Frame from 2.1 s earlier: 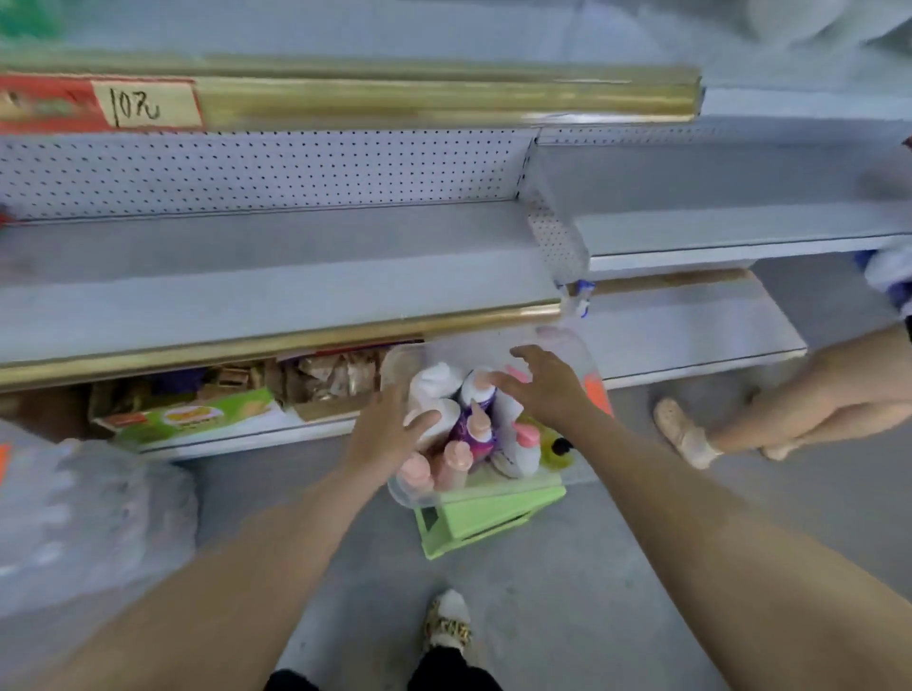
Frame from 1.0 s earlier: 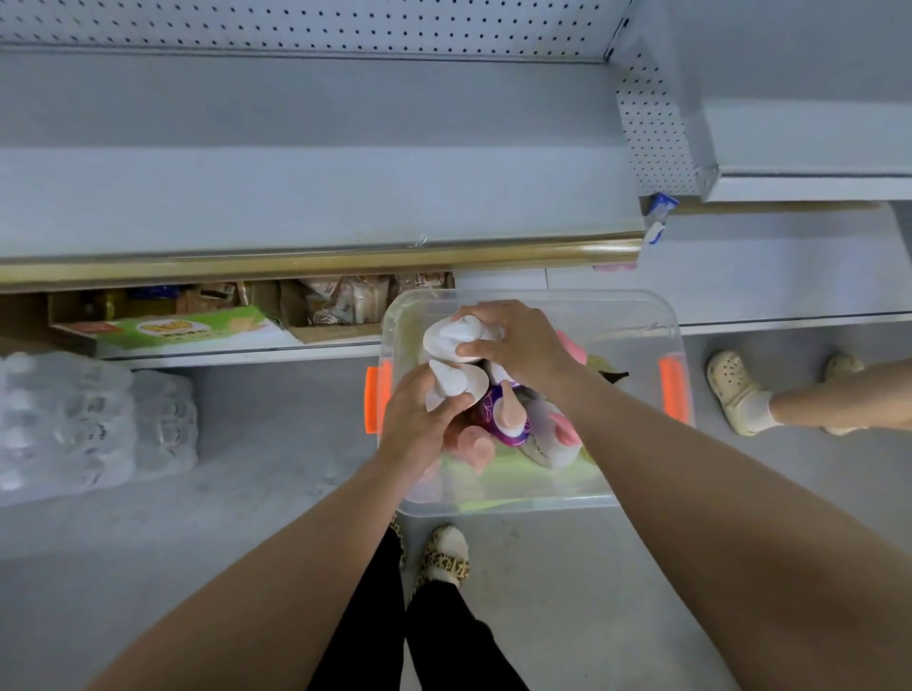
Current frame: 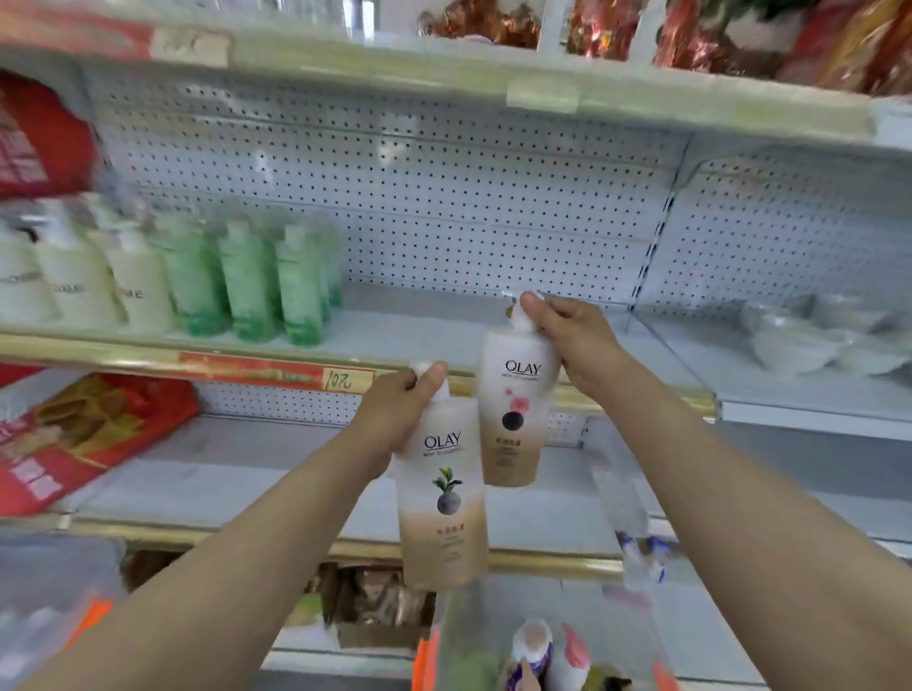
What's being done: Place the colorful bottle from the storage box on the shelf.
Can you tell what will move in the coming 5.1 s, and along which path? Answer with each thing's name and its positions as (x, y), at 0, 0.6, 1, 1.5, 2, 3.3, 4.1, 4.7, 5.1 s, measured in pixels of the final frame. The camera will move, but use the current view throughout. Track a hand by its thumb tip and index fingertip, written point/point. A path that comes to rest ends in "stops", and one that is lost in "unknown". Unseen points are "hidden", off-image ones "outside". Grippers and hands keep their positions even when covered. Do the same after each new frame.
Olay bottle with green leaf picture: (442, 487) (295, 403) (265, 393) (284, 382) (295, 347) (356, 286) (358, 284) stops
Olay bottle with pink flower picture: (516, 402) (395, 288) (381, 294) (383, 290) (380, 283) (371, 257) stops
left hand: (438, 362)/(433, 404) (310, 289)/(293, 328) (281, 286)/(268, 320) (295, 287)/(268, 315) (295, 239)/(288, 274) (323, 258)/(318, 238) (325, 266)/(316, 239) (319, 230)/(304, 188) (419, 239)/(396, 217)
right hand: (521, 302)/(514, 313) (385, 192)/(383, 202) (348, 210)/(360, 212) (348, 250)/(369, 200) (347, 242)/(373, 193) (339, 257)/(368, 228) (341, 258)/(365, 231) (371, 231)/(404, 187) (467, 242)/(494, 212)

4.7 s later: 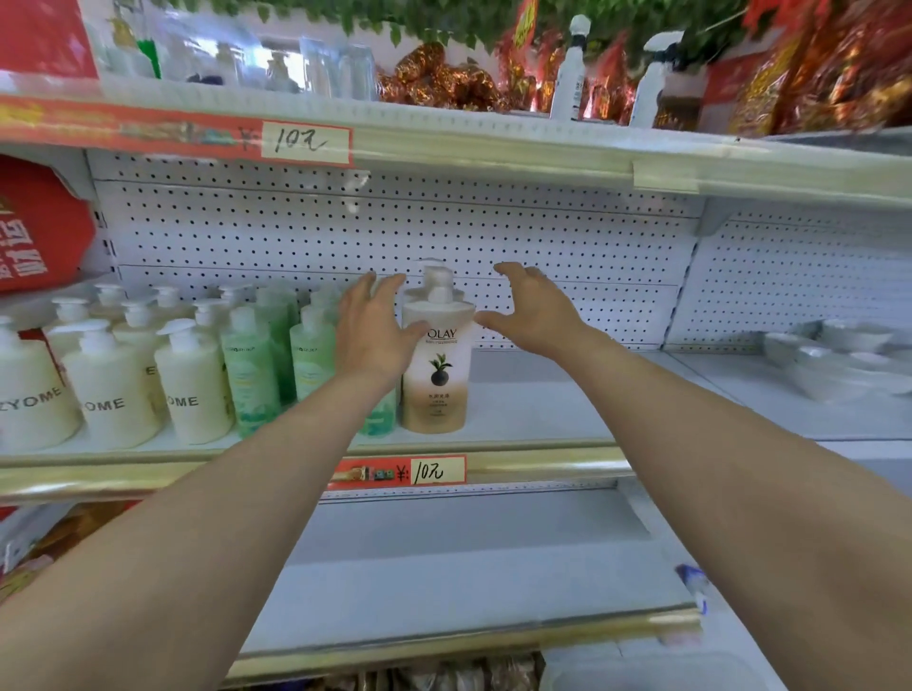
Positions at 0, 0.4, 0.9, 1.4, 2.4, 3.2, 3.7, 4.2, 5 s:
white and purple LUX bottle: hidden hidden outside outside outside (707, 582) (659, 427) (529, 359) (511, 368)
magenta and purple LUX bottle: hidden hidden outside outside outside (688, 653) (682, 559) (527, 470) (500, 414)
left hand: (423, 318)/(399, 273) (553, 325)/(513, 300) (666, 547)/(610, 522) outside outside (686, 585)/(673, 576) (667, 430)/(630, 440) (521, 352)/(504, 361) (503, 301)/(482, 316)
right hand: (477, 313)/(499, 264) (601, 324)/(608, 286) (700, 523)/(684, 495) outside/(682, 669) outside/(636, 685) (716, 519)/(710, 522) (691, 334)/(684, 348) (538, 282)/(539, 291) (511, 293)/(513, 297)

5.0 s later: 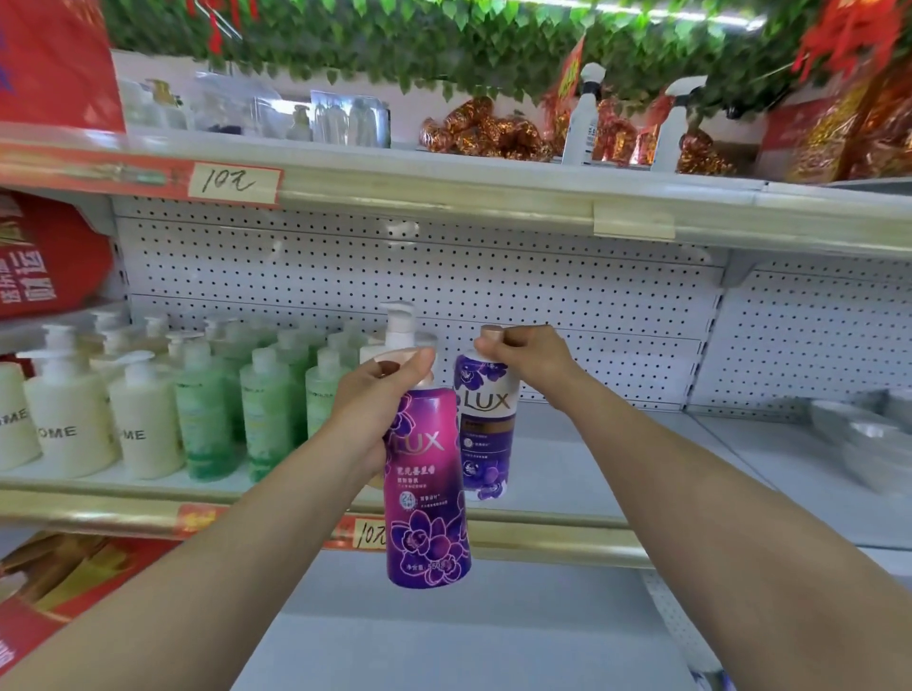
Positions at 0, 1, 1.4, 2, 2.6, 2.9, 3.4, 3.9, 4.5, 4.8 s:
white and purple LUX bottle: (486, 423) (478, 424) (480, 427) (483, 423) (439, 412) stops
magenta and purple LUX bottle: (425, 484) (571, 406) (555, 435) (552, 433) (537, 423) stops
left hand: (440, 353)/(426, 368) (528, 367)/(512, 349) (513, 389)/(507, 356) (507, 389)/(505, 358) (632, 386)/(592, 335) (742, 478)/(666, 445) outside outside outside outside
right hand: (475, 343)/(482, 346) (581, 370)/(585, 347) (562, 402)/(565, 378) (559, 407)/(563, 377) (716, 392)/(714, 330) (826, 482)/(795, 420) outside/(760, 672) outside outside outside

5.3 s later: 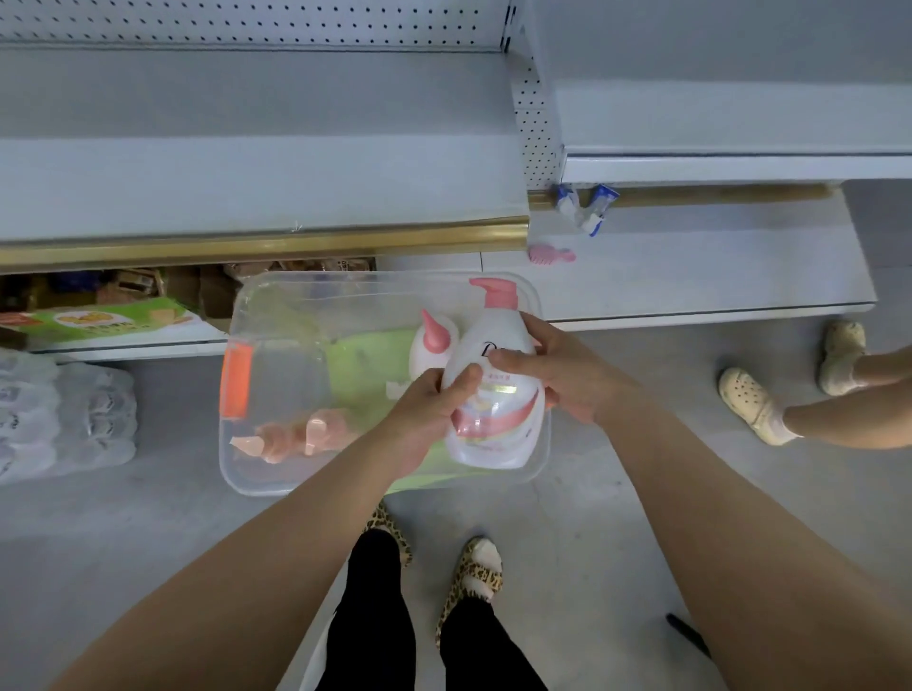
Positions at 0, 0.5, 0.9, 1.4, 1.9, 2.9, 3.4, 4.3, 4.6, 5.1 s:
white Dove bottle with pink pump: (494, 388) (545, 366) (542, 373) (531, 303) hidden hidden hidden hidden hidden hidden
white Dove bottle with pink pump: (433, 346) (435, 343) (415, 351) (357, 308) hidden hidden hidden hidden hidden hidden
left hand: (485, 363)/(481, 396) (467, 366)/(419, 329) (439, 354)/(411, 332) (346, 273)/(352, 275) unknown
right hand: (489, 357)/(487, 322) (556, 332)/(543, 313) (553, 338)/(540, 315) (527, 242)/(514, 173) unknown

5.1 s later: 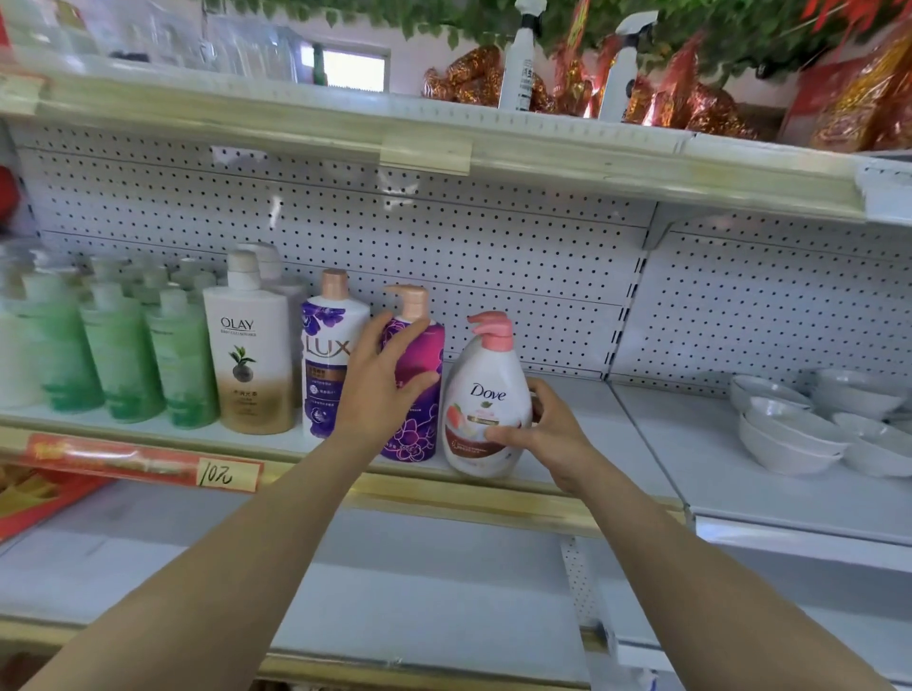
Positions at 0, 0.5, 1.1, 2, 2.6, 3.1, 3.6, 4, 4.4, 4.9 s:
white Dove bottle with pink pump: (486, 406) (484, 408) (488, 383) stops
left hand: (433, 375)/(422, 318) (433, 377)/(421, 319) (439, 383)/(418, 313) (565, 603)/(502, 549) outside outside outside outside outside outside
right hand: (487, 437)/(506, 391) (488, 435)/(503, 386) (507, 419)/(541, 370) (655, 595)/(658, 533) outside outside outside outside outside outside

